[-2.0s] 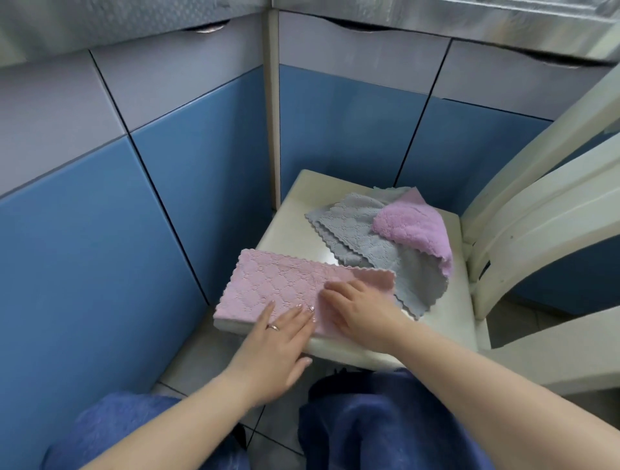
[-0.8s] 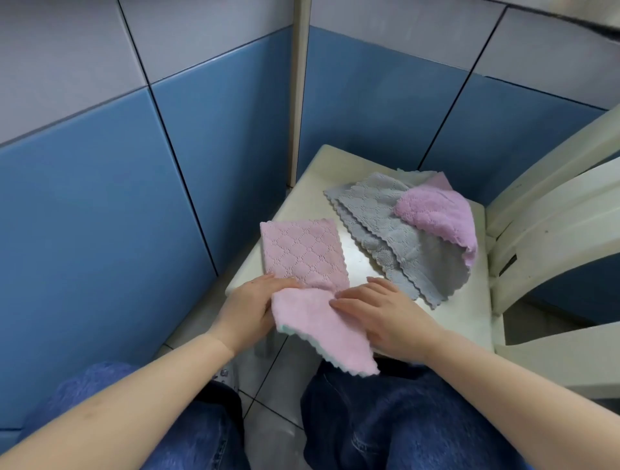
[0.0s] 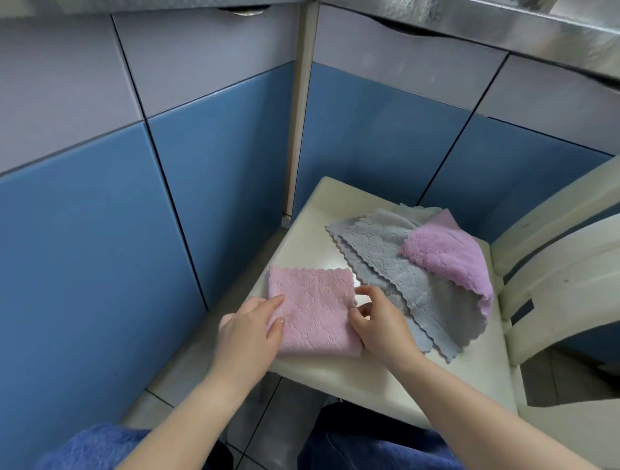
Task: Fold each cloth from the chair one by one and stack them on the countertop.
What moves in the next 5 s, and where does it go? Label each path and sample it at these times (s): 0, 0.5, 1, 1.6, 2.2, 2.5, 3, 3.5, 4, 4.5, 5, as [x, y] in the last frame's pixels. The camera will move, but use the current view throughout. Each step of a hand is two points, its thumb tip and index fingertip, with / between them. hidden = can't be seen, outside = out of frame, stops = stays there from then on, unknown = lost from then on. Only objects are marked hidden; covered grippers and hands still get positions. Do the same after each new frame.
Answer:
pink cloth: [314, 310] [319, 307] [311, 308] [311, 310] [216, 283] outside hidden hidden hidden hidden hidden
left hand: [279, 310]/[284, 285] [300, 314]/[304, 296] [307, 305]/[291, 269] [285, 313]/[283, 280] [144, 301]/[152, 238] outside unknown
right hand: [350, 306]/[352, 290] [336, 299]/[334, 271] [314, 308]/[326, 273] [338, 307]/[336, 291] [264, 251]/[261, 227] [77, 143]/[27, 101] unknown

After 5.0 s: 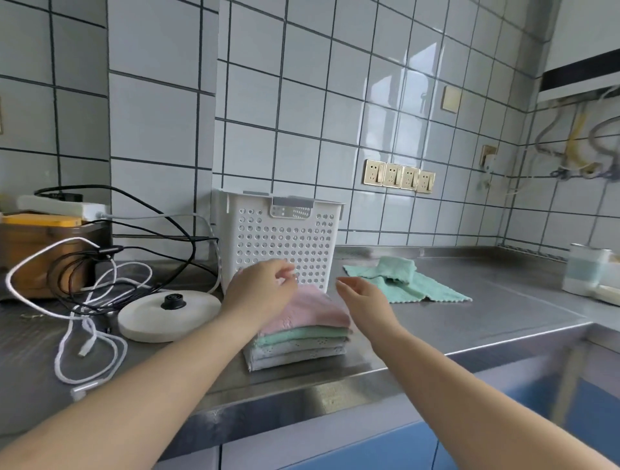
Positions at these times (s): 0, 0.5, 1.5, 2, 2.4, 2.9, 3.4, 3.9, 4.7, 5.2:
left hand: [295, 272]/[298, 259] [533, 442]/[549, 448] outside outside outside outside outside/[609, 445] outside outside outside
right hand: [339, 280]/[336, 279] [594, 444]/[578, 434] outside outside outside unknown

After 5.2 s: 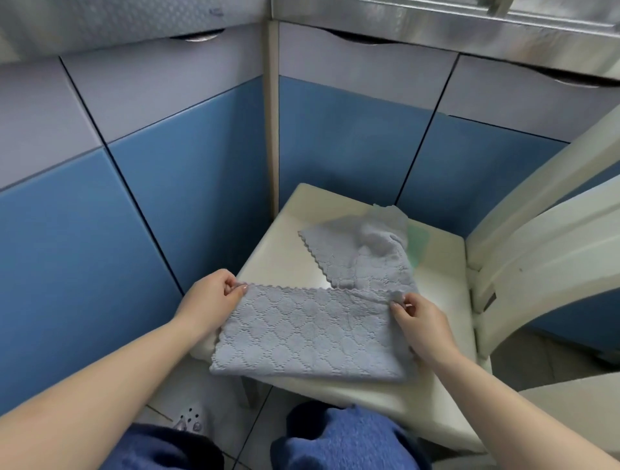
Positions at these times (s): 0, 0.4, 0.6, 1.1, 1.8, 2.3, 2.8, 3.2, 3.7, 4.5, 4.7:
grey and purple two-sided cloth: [315, 331] [315, 333] [313, 333] [311, 335] [287, 330] [276, 340] [272, 353] [273, 306] [270, 303] [273, 298] [268, 294]
left hand: [247, 282]/[238, 291] [243, 284]/[234, 278] [281, 290]/[285, 274] [288, 332]/[278, 292] [257, 403]/[268, 366] [224, 351]/[256, 307] [234, 374]/[253, 335] [244, 315]/[231, 281] [242, 291]/[240, 259] [251, 293]/[265, 280] [261, 285]/[262, 260]
right hand: [393, 304]/[399, 316] [396, 295]/[403, 282] [349, 314]/[349, 298] [340, 342]/[339, 320] [304, 293]/[294, 287] [318, 322]/[312, 317] [328, 423]/[295, 362] [312, 311]/[312, 329] [301, 301]/[307, 284] [289, 282]/[286, 266] [266, 299]/[269, 287]

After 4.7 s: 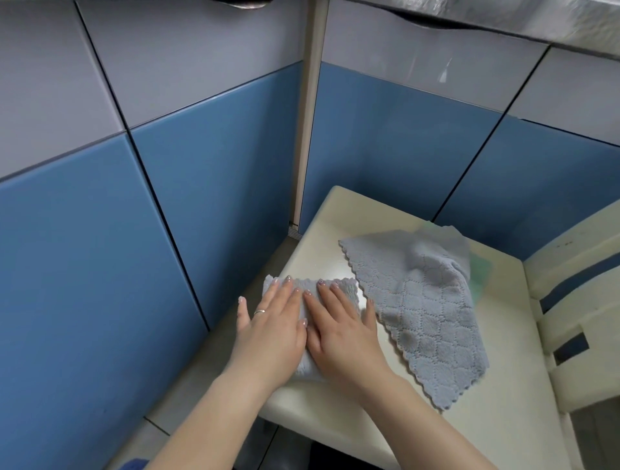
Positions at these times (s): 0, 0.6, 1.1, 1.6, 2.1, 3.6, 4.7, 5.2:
grey and purple two-sided cloth: [308, 320] [312, 328] [284, 329] hidden hidden hidden hidden hidden
left hand: [302, 310]/[301, 277] [277, 314]/[278, 284] [235, 305]/[251, 274] unknown
right hand: [307, 328]/[305, 309] [343, 330]/[343, 306] [320, 314]/[309, 296] unknown

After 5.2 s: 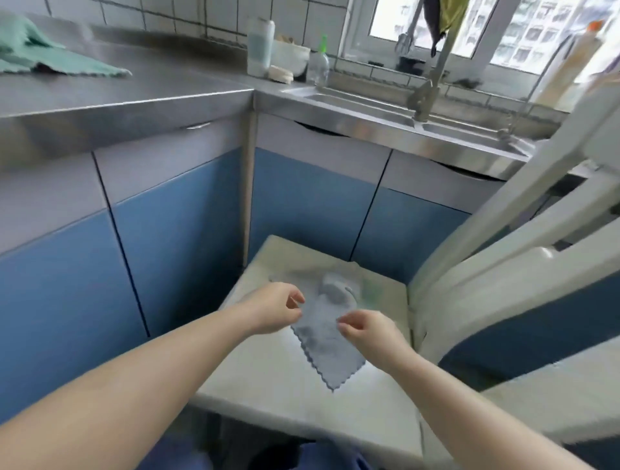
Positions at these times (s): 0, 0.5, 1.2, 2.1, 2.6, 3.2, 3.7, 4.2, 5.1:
purple and grey two-sided cloth: [327, 320] [336, 294] [357, 275] [316, 214] [279, 261] [274, 391] [273, 355] stops
left hand: [302, 309]/[304, 301] [301, 320]/[309, 310] [303, 282]/[305, 284] [221, 155]/[229, 155] [153, 217]/[167, 214] [184, 364]/[189, 370] [203, 317]/[204, 324] [205, 317]/[202, 323] [251, 363]/[235, 355]
right hand: [338, 322]/[336, 328] [334, 347]/[341, 343] [400, 301]/[397, 301] [416, 173]/[395, 172] [383, 242]/[375, 249] [356, 361]/[353, 367] [344, 325]/[349, 337] [338, 325]/[342, 328] [285, 360]/[287, 339]

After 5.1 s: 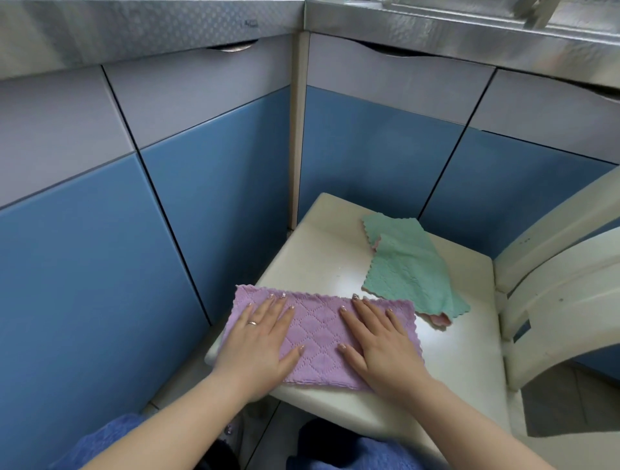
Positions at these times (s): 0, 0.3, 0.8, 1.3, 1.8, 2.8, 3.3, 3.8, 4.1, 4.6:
purple and grey two-sided cloth: [320, 337] [324, 337] [314, 371] [307, 368] [320, 325] [311, 317] [305, 320] [307, 318] [295, 324] [170, 242]
left hand: [298, 338]/[280, 325] [302, 359]/[303, 330] [260, 405]/[298, 355] [261, 378]/[296, 362] [292, 342]/[289, 305] [275, 316]/[273, 293] [301, 317]/[290, 296] [279, 324]/[275, 293] [253, 315]/[263, 296] [85, 242]/[85, 201]
right hand: [338, 340]/[340, 313] [360, 348]/[361, 322] [357, 384]/[336, 373] [377, 465]/[338, 392] [373, 323]/[356, 342] [345, 276]/[356, 271] [305, 321]/[314, 314] [335, 317]/[336, 301] [330, 317]/[322, 306] [239, 213]/[209, 200]

